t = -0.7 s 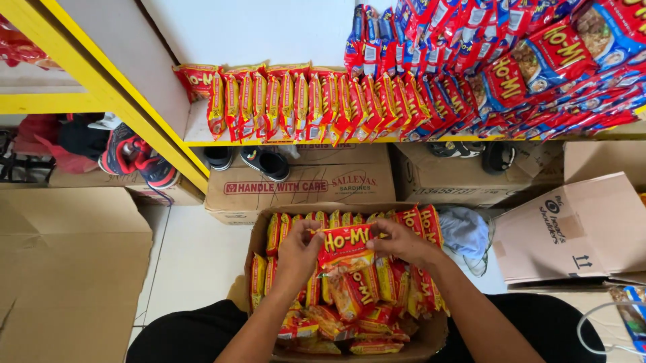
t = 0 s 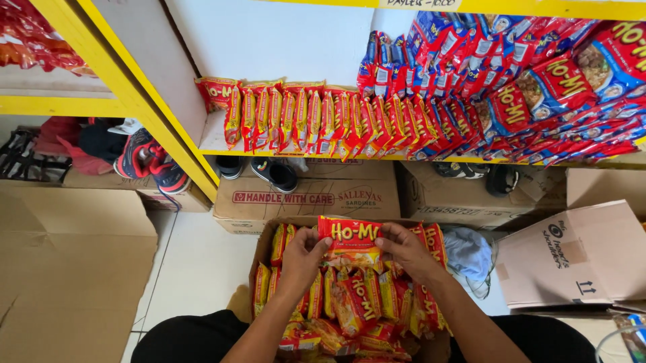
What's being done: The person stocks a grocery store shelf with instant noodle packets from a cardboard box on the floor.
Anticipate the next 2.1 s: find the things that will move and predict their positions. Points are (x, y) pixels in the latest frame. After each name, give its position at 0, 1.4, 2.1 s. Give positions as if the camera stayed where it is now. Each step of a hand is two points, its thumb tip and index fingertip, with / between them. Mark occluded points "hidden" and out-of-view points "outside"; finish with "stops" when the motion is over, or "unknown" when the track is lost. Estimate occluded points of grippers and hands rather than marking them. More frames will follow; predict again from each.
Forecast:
red and yellow Ho-Mi noodle packet: (350, 242) (198, 135) (206, 130)
left hand: (329, 240)/(323, 243) (210, 167)/(183, 146) (204, 159)/(195, 146)
right hand: (379, 240)/(377, 232) (201, 156)/(214, 146) (203, 164)/(211, 149)

